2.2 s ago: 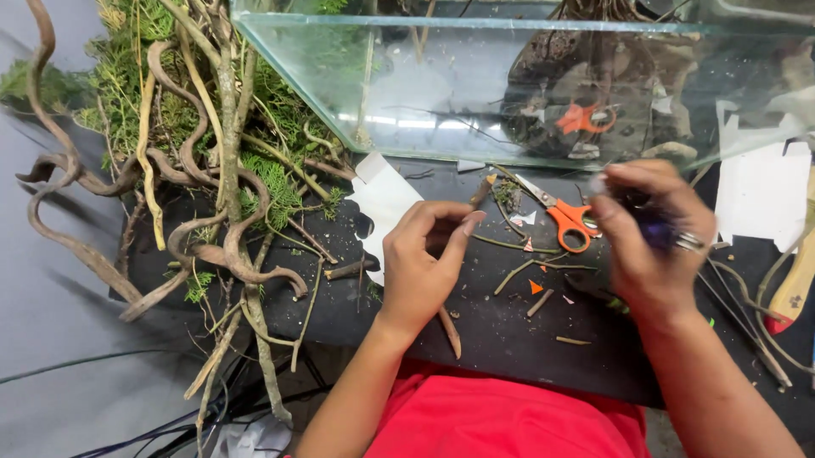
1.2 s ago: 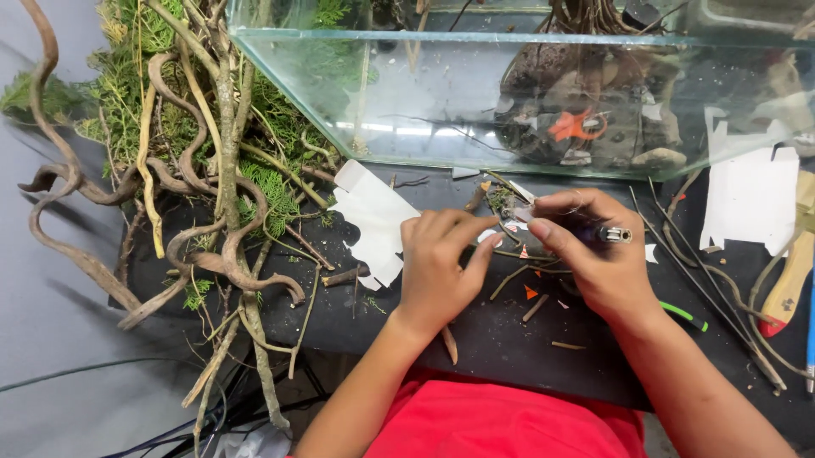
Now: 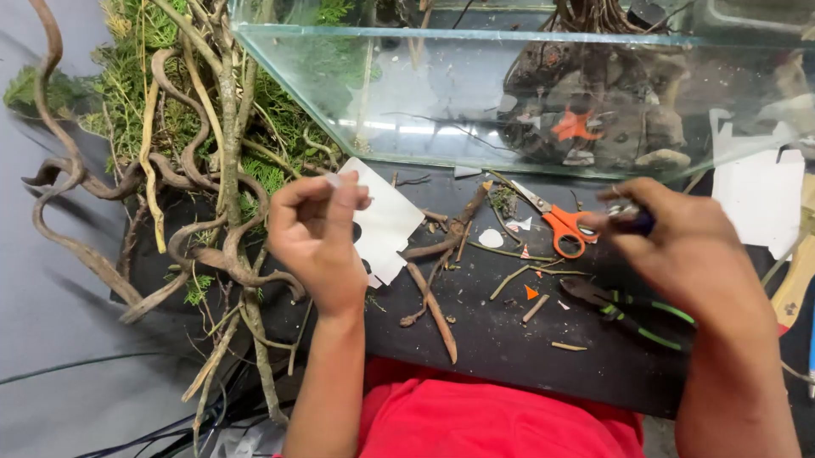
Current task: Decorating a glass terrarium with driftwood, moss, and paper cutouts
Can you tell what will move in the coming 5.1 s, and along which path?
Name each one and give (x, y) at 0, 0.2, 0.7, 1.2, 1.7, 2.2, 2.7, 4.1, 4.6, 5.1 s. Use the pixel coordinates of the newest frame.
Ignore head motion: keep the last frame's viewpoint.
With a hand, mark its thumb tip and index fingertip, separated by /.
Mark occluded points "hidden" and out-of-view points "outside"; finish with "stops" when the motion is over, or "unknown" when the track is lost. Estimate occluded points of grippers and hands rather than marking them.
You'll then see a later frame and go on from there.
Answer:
blue lighter: (629, 219) (622, 218) (565, 199) (569, 197) (565, 220) (559, 216) (555, 216) stops
translucent glue stick: (337, 182) (416, 195) (503, 180) (516, 192) (523, 198) (527, 200) (528, 203) stops
left hand: (350, 182)/(325, 188) (439, 211)/(404, 182) (506, 196)/(494, 162) (511, 204)/(505, 187) (515, 211)/(511, 194) (517, 210)/(513, 194) (519, 212)/(514, 196) (516, 215)/(513, 198) (516, 213)/(505, 202) (517, 215)/(504, 206)
right hand: (623, 240)/(605, 199) (589, 224)/(587, 195) (566, 207)/(542, 192) (563, 202)/(543, 193) (566, 194)/(543, 228) (566, 189)/(541, 225) (562, 193)/(539, 222) (555, 195)/(533, 225) stops

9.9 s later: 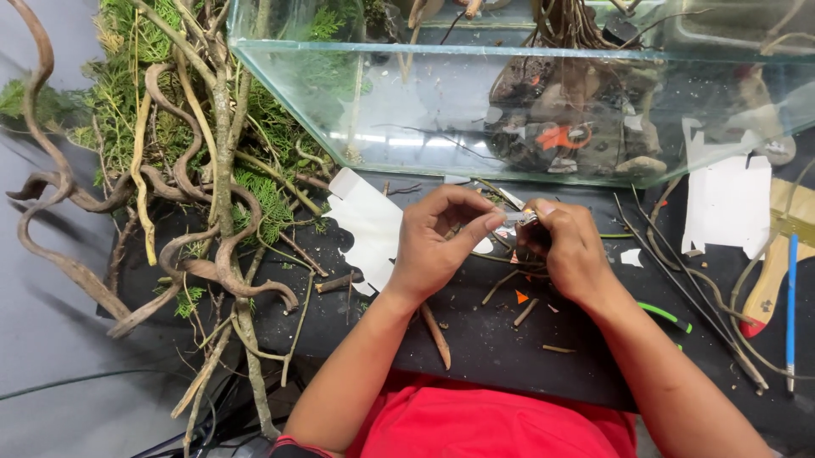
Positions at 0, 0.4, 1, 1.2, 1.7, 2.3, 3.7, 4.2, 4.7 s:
translucent glue stick: (512, 218) (508, 215) (481, 195) (479, 193) (465, 190) (491, 205) (497, 206) (503, 215) (496, 219)
small round paper cutout: (483, 246) (483, 246) (483, 246) (474, 243) (488, 219) (514, 195) (509, 201) (512, 203) (508, 208)
left hand: (502, 219)/(491, 203) (496, 215)/(486, 202) (473, 204)/(462, 194) (470, 203)/(459, 192) (461, 197)/(446, 192) (479, 215)/(469, 213) (499, 216)/(498, 231) (503, 224)/(503, 238) (493, 218)/(490, 232)
right hand: (538, 206)/(519, 241) (544, 206)/(515, 224) (520, 254)/(533, 223) (500, 269)/(480, 242) (504, 237)/(489, 227) (525, 205)/(526, 180) (515, 213)/(516, 196) (524, 205)/(524, 193) (518, 215)/(513, 200)

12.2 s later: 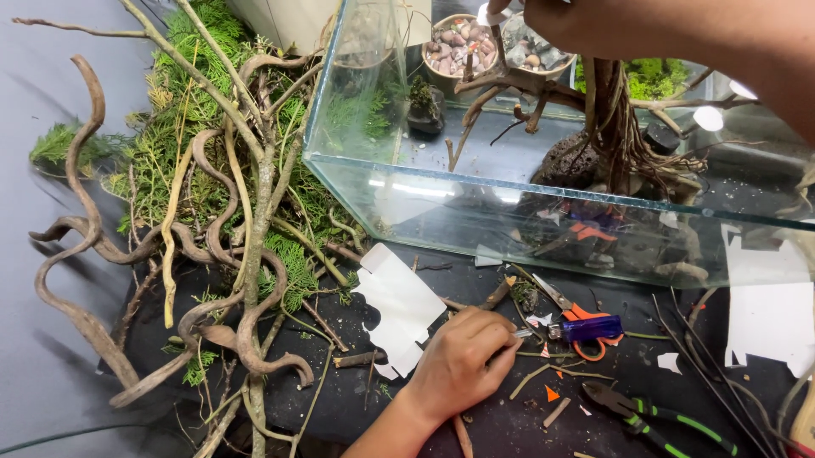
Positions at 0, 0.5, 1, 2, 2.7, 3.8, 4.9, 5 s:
blue lighter: (586, 328) (586, 328) (586, 328) (581, 359) (517, 396) (509, 394) (517, 398) (517, 398)
translucent glue stick: (522, 333) (523, 330) (509, 323) (476, 308) (475, 288) (345, 273) hidden hidden
white cardboard with scalloped cuts: (399, 307) (399, 307) (399, 307) (399, 307) (399, 307) (399, 307) (401, 332) (404, 337)
orange-handled scissors: (573, 313) (573, 313) (573, 313) (573, 313) (573, 313) (573, 313) (591, 329) (620, 329)
left hand: (518, 340)/(506, 347) (513, 342)/(515, 338) (514, 336)/(510, 331) (477, 318)/(462, 304) (476, 301)/(462, 286) (355, 305)/(362, 283) (360, 303)/(309, 261) (357, 309)/(301, 269)

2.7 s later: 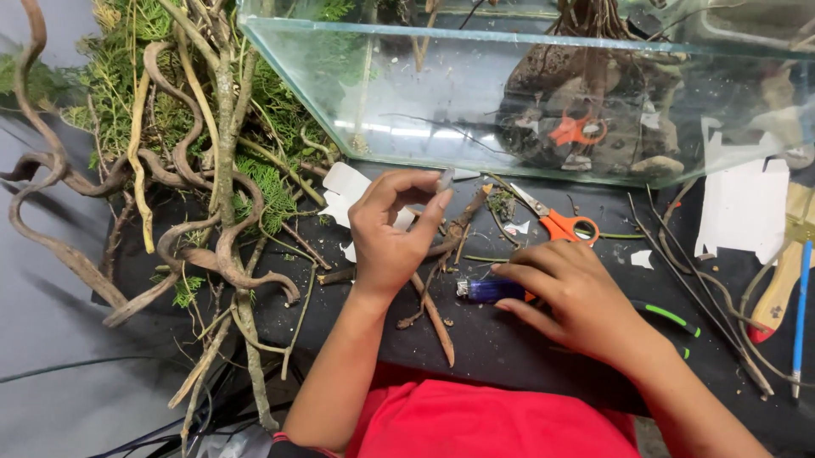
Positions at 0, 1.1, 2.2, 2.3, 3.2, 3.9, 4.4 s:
translucent glue stick: (444, 181) (309, 166) hidden hidden hidden hidden hidden
white cardboard with scalloped cuts: (350, 198) (350, 198) (375, 232) (376, 233) (476, 272) (489, 255) (493, 266)
orange-handled scissors: (553, 220) (553, 220) (567, 229) (594, 225) (532, 241) (540, 304) (538, 291)
left hand: (446, 194)/(432, 178) (322, 200)/(328, 176) (334, 211)/(276, 165) (331, 214)/(266, 169) (490, 281)/(503, 226) (494, 263)/(490, 242) (503, 272)/(483, 236)
right hand: (500, 301)/(497, 270) (510, 304)/(503, 278) (586, 247)/(597, 229) (599, 244)/(623, 223) (545, 262)/(544, 215) (528, 341)/(510, 301) (531, 325)/(505, 292)

